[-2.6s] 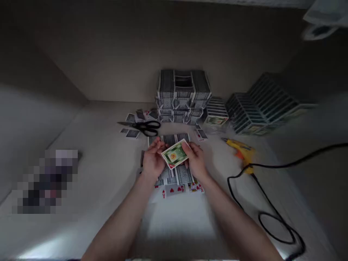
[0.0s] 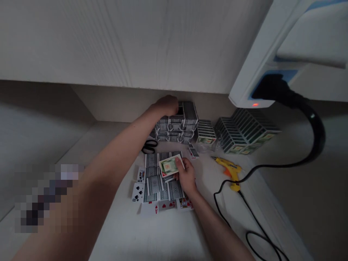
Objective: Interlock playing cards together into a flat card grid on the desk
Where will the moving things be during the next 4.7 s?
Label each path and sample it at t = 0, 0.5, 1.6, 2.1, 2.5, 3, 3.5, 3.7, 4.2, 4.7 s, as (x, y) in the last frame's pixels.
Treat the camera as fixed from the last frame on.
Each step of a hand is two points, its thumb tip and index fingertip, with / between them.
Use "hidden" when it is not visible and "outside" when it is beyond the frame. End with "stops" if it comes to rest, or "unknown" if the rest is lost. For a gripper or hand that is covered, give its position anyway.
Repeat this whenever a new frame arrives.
green playing card box: (171, 165) (171, 165) (176, 164) (176, 165) (176, 166) (178, 164) (176, 170) (178, 174) (175, 167) (172, 168)
right hand: (178, 159)/(177, 166) (178, 159)/(178, 166) (186, 158)/(182, 157) (185, 159)/(184, 152) (186, 160)/(184, 153) (189, 157)/(185, 152) (181, 161)/(176, 163) (182, 161)/(179, 158) (183, 160)/(174, 159) (175, 168)/(175, 162)

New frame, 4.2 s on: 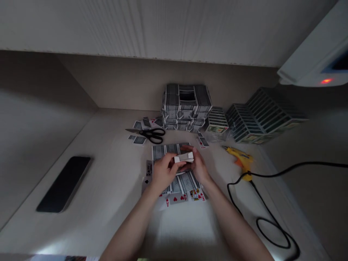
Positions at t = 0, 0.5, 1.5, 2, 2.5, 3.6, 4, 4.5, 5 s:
green playing card box: (184, 157) (182, 157) (181, 154) (178, 148) (178, 144) (188, 149) stops
left hand: (182, 162)/(178, 158) (179, 159)/(178, 152) (173, 152)/(175, 150) unknown
right hand: (194, 149)/(183, 148) (186, 157)/(185, 151) (192, 154)/(188, 149) (189, 153)/(185, 148) (191, 151)/(186, 156) (184, 155)/(182, 154) (186, 155)/(185, 152) (184, 156)/(183, 153) (188, 156)/(184, 153)

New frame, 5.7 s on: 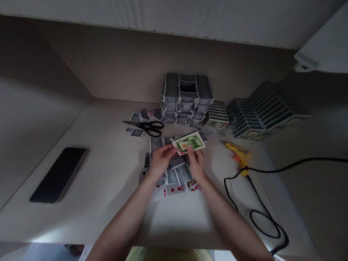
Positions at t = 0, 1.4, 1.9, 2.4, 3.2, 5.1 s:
green playing card box: (189, 143) (191, 147) (192, 150) (195, 149) (184, 145) (193, 140)
deck of playing cards: hidden hidden hidden hidden (168, 149) (183, 146)
left hand: (179, 149)/(179, 147) (180, 153)/(179, 147) (181, 154)/(181, 148) (181, 157)/(182, 154) (177, 148)/(170, 146) (187, 151)/(186, 136)
right hand: (189, 148)/(184, 145) (191, 150)/(194, 137) (196, 150)/(196, 140) (204, 144)/(193, 136) (194, 142)/(190, 141) (204, 139)/(194, 144)

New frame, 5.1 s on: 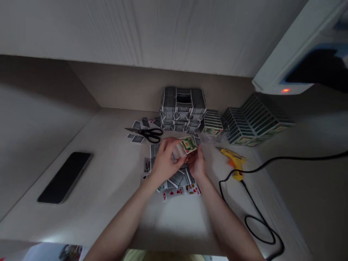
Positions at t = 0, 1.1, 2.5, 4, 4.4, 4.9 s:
green playing card box: (188, 145) (184, 96) (187, 92) hidden hidden (188, 97)
deck of playing cards: (179, 151) (170, 157) stops
left hand: (182, 155)/(181, 141) (183, 94)/(183, 89) (188, 91)/(185, 92) unknown
right hand: (199, 145)/(190, 150) (194, 145)/(188, 149) (192, 145)/(187, 149) (189, 147)/(185, 149) stops

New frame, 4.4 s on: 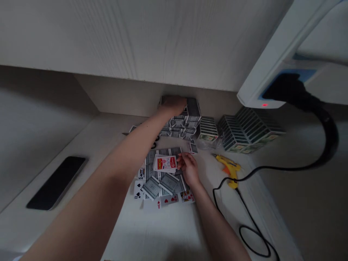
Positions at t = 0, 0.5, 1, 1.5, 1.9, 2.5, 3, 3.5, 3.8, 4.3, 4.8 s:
deck of playing cards: (165, 164) (165, 164) (165, 164) (165, 164) (165, 164) (170, 162) (172, 151) (171, 146) (173, 142) (171, 142) (165, 142)
red and white printed card: (166, 162) (166, 162) (166, 162) (166, 162) (166, 162) (172, 161) (174, 150) (172, 146) (174, 142) (173, 141) (168, 141)
left hand: (180, 108)/(184, 110) (183, 102)/(185, 100) (193, 115)/(183, 115) (194, 124)/(186, 116) (179, 140)/(180, 133) (165, 171)/(170, 159) (166, 162)/(171, 149) (167, 156)/(170, 145) (168, 149)/(170, 143) (167, 142)/(168, 142) (158, 152)/(160, 149)
right hand: (183, 155)/(180, 156) (182, 154)/(180, 155) (182, 155)/(180, 156) (182, 155)/(180, 156) (183, 154)/(181, 155) (183, 155)/(181, 156) (183, 154)/(181, 156) (183, 154)/(181, 155) (183, 154)/(181, 155) (182, 154)/(180, 155) (169, 164)/(165, 159)

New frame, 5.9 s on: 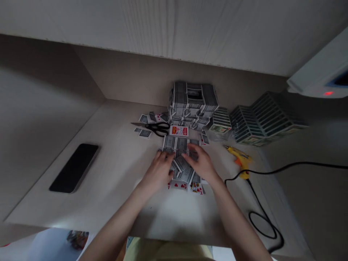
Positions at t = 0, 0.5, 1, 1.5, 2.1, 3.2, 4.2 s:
red and white printed card: (179, 130) (179, 132) (190, 130) (192, 146) (185, 152) (183, 157) (175, 146)
folded gray-backed card: hidden (174, 156) (175, 156) (173, 150) (170, 152) (171, 155) (164, 146)
folded gray-backed card: (182, 165) (182, 165) (182, 165) (182, 165) hidden hidden (193, 148)
left hand: (170, 171)/(176, 155) (176, 163)/(177, 148) (175, 164)/(179, 150) (174, 158)/(174, 145) (172, 154)/(168, 141) (174, 155)/(173, 147) (167, 147)/(162, 139)
right hand: (184, 155)/(186, 144) (182, 131)/(185, 137) (193, 131)/(193, 137) (198, 147)/(195, 152) (189, 152)/(189, 158) (186, 156)/(186, 165) (188, 153)/(193, 149)

